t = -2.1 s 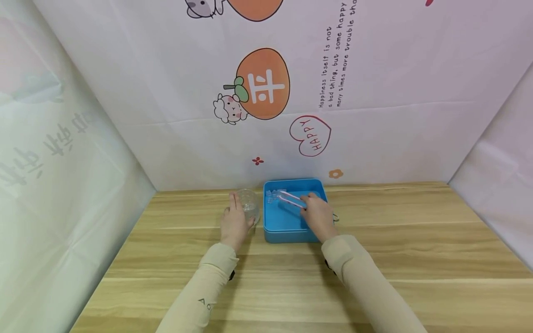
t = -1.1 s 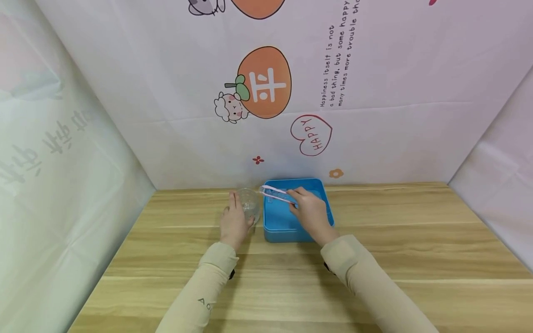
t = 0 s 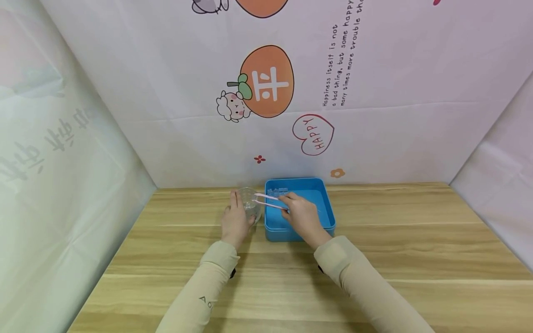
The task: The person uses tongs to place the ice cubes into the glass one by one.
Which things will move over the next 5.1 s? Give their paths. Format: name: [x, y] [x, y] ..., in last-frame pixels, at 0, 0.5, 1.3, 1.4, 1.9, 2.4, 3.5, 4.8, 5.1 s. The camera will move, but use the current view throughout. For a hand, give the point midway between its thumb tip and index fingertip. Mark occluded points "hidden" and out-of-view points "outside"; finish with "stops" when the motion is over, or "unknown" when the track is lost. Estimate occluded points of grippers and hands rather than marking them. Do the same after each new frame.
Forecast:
pink tongs: [273, 202] [273, 201] [273, 200] [273, 199] [285, 187] [295, 192] [293, 202] [294, 200] [292, 195]
right hand: [285, 205] [284, 205] [284, 204] [285, 203] [296, 192] [305, 197] [306, 204] [307, 204] [304, 199]

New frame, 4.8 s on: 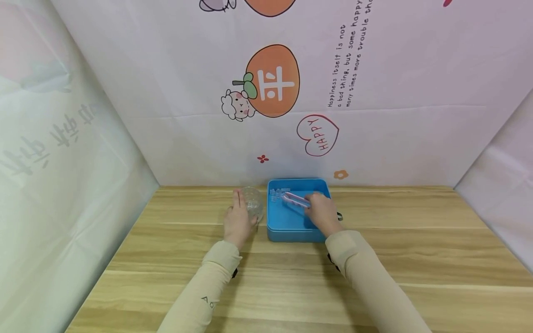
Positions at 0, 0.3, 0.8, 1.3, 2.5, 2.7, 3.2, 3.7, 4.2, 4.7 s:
pink tongs: [297, 201] [295, 195] [285, 190] [274, 197] [272, 200] [272, 200] [278, 191] [287, 194] [291, 200] [292, 202]
clear ice cube: [283, 195] [280, 189] [268, 184] [256, 193] [252, 203] hidden hidden hidden hidden hidden
right hand: [310, 205] [307, 200] [298, 195] [286, 201] [283, 204] [283, 204] [290, 197] [299, 200] [305, 205] [305, 207]

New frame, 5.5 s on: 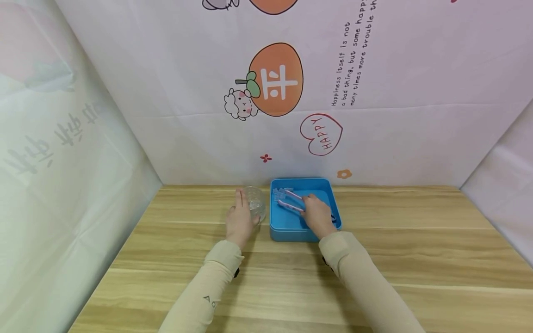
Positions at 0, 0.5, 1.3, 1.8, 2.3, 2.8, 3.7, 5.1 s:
pink tongs: [293, 202] [292, 204] [289, 204] [290, 207] [290, 208] [292, 205] [294, 188] [275, 201]
clear ice cube: hidden [278, 199] [276, 199] [276, 202] [277, 203] [279, 199] [279, 183] [257, 198]
right hand: [306, 206] [304, 207] [301, 207] [302, 209] [301, 211] [304, 209] [307, 193] [287, 205]

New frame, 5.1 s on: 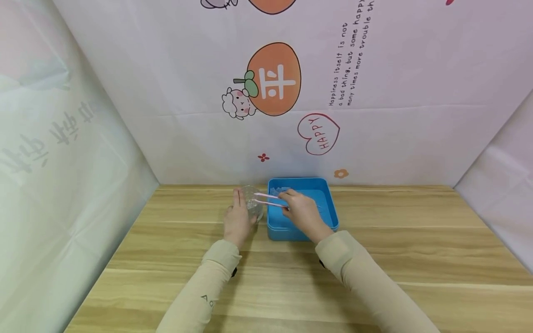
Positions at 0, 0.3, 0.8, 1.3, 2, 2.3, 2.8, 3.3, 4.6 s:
pink tongs: [273, 201] [273, 200] [273, 197] [286, 187] [295, 191] [297, 196] stops
right hand: [284, 204] [284, 204] [286, 200] [299, 191] [307, 197] [309, 201] stops

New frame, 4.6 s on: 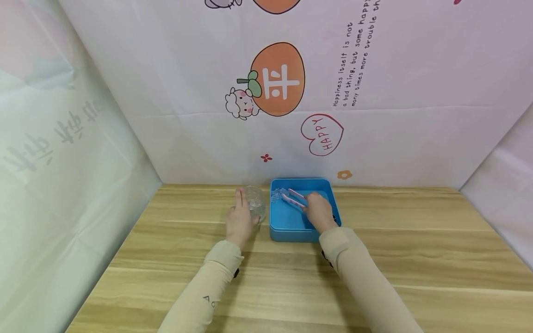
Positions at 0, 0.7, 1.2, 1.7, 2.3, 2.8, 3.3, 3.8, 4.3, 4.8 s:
pink tongs: [296, 199] [295, 200] [297, 199] [291, 201] [291, 206] [294, 205] [293, 196] [285, 190] [276, 198] [273, 198]
clear ice cube: hidden hidden hidden [279, 196] [278, 202] [281, 201] [279, 191] [268, 186] [258, 195] [255, 201]
right hand: [309, 204] [307, 203] [309, 203] [304, 204] [304, 208] [306, 208] [306, 201] [297, 197] [287, 201] [286, 201]

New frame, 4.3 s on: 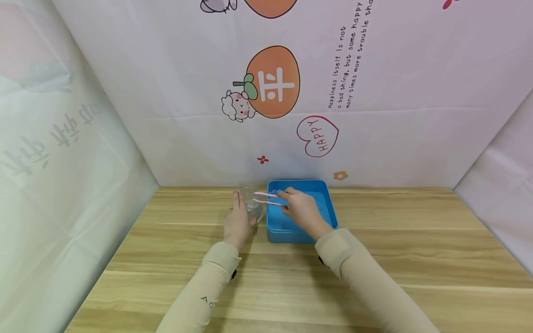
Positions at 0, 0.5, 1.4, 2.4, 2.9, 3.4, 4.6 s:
pink tongs: [272, 199] [270, 199] [285, 190] [291, 200] [290, 201] stops
right hand: [284, 202] [282, 202] [297, 196] [304, 205] [303, 205] stops

